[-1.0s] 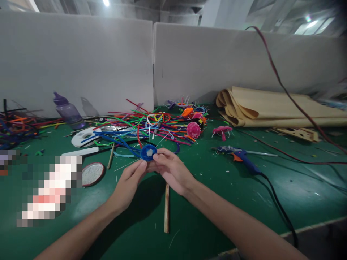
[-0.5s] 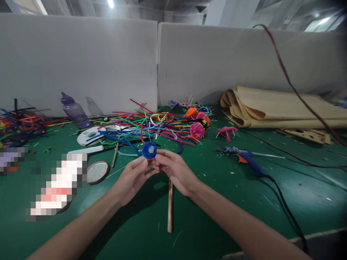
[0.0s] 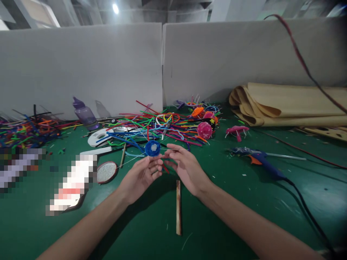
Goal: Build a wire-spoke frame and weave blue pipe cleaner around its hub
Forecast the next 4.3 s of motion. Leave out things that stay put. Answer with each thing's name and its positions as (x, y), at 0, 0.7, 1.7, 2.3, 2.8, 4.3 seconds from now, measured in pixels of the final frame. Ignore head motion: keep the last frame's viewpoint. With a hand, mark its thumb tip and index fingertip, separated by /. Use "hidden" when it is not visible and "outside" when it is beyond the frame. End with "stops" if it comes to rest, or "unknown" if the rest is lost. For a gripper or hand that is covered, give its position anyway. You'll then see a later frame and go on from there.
wire-spoke frame with blue woven hub: (153, 148) (159, 154) (159, 154) (159, 154) (158, 154) (158, 148)
left hand: (151, 157)/(159, 156) (160, 162)/(164, 156) (157, 160)/(158, 157) (156, 160)/(160, 160) (154, 158)/(159, 158) (155, 158)/(149, 152)
right hand: (171, 153)/(169, 146) (164, 158)/(163, 153) (162, 160)/(161, 159) (162, 159)/(162, 161) (161, 161)/(162, 161) (166, 156)/(164, 156)

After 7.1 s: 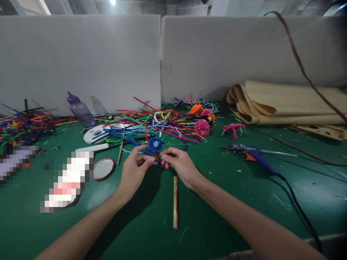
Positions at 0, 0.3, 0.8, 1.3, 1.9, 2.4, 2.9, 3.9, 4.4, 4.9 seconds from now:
wire-spoke frame with blue woven hub: (155, 144) (155, 145) (155, 145) (155, 145) (153, 148) (155, 152) stops
left hand: (154, 157)/(149, 147) (154, 157)/(149, 147) (154, 157)/(149, 147) (154, 157)/(149, 148) (150, 154)/(153, 150) (152, 155)/(155, 157) (155, 158)/(155, 155) (154, 157)/(153, 156) (150, 153)/(153, 153) (150, 155)/(149, 153)
right hand: (162, 155)/(161, 155) (162, 156)/(161, 155) (161, 156)/(161, 155) (161, 156)/(161, 156) (159, 156)/(159, 155) (159, 156)/(159, 157) (160, 155)/(161, 155) (157, 159)/(158, 157) (157, 157)/(158, 154) (154, 159)/(156, 158)

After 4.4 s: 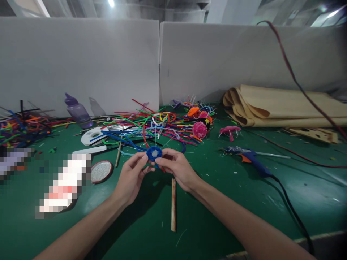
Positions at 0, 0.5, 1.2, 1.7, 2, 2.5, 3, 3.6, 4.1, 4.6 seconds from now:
wire-spoke frame with blue woven hub: (155, 153) (153, 154) (153, 155) (152, 154) (144, 150) (153, 157) (154, 161) (153, 159) (155, 157) (153, 155)
left hand: (148, 156)/(151, 155) (148, 158)/(148, 156) (149, 158)/(149, 157) (149, 158)/(149, 157) (143, 155)/(142, 152) (151, 161)/(151, 159) (153, 164)/(152, 161) (151, 163)/(150, 159) (149, 157)/(149, 158) (147, 157)/(147, 155)
right hand: (155, 160)/(156, 157) (153, 162)/(154, 160) (153, 161)/(154, 160) (156, 158)/(157, 159) (159, 156)/(160, 156) (160, 157)/(157, 159) (160, 158)/(158, 161) (159, 158)/(158, 160) (162, 154)/(160, 156) (160, 157)/(157, 153)

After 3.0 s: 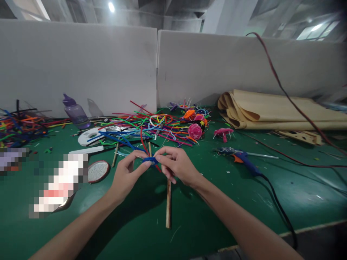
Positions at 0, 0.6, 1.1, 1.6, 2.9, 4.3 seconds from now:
left hand: (149, 162)/(149, 160) (148, 161)/(146, 158) (145, 156)/(146, 157) (143, 156)/(144, 154) (148, 160)/(147, 161) (149, 162)/(146, 159)
right hand: (156, 156)/(154, 159) (155, 157)/(154, 158) (158, 152)/(156, 155) (156, 155)/(153, 152) (158, 154)/(156, 159) (157, 153)/(157, 157)

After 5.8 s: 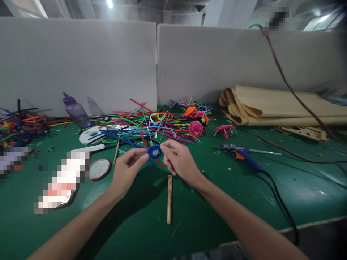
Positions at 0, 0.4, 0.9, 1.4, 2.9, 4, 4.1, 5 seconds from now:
wire-spoke frame with blue woven hub: (155, 152) (154, 152) (146, 146) (150, 148) (116, 135) (114, 136) (114, 136) (120, 137)
long blue pipe cleaner: hidden hidden hidden hidden hidden (162, 183) (162, 183) (184, 177)
left hand: (148, 156)/(148, 151) (149, 156)/(147, 154) (140, 148)/(139, 148) (147, 153)/(147, 148) (116, 138)/(117, 139) (114, 139)/(115, 139) (114, 139)/(115, 139) (121, 140)/(121, 140)
right hand: (161, 146)/(160, 151) (160, 146)/(159, 151) (160, 148)/(162, 145) (153, 157)/(155, 149) unknown

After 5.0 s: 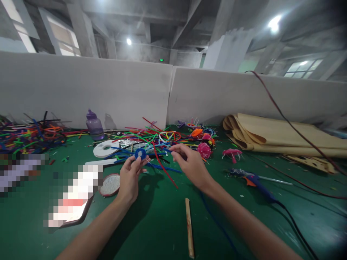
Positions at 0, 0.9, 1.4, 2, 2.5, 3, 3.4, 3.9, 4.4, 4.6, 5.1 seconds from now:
wire-spoke frame with blue woven hub: (140, 154) (155, 159) (158, 160) (148, 155) (139, 152) (145, 155) (151, 158) (155, 160) (158, 162) stops
long blue pipe cleaner: (203, 200) (195, 176) (195, 176) (189, 177) (179, 175) (178, 160) (179, 156) (183, 162) (180, 163) (181, 163) (177, 155)
left hand: (142, 157)/(140, 157) (153, 164)/(156, 160) (159, 166)/(158, 161) (149, 161)/(148, 158) (142, 157)/(140, 154) (147, 160)/(143, 157) (153, 163)/(150, 161) (156, 164)/(155, 163) (158, 166)/(157, 165) (159, 167)/(158, 165) (159, 167)/(160, 165)
right hand: (174, 152)/(170, 151) (162, 172)/(161, 173) (162, 171)/(160, 172) (163, 171)/(162, 172) (165, 169)/(169, 179) (175, 156)/(173, 157) (180, 154)/(176, 153) (173, 162)/(169, 159) (171, 163)/(170, 163) (173, 161)/(171, 160) (179, 154)/(178, 158)

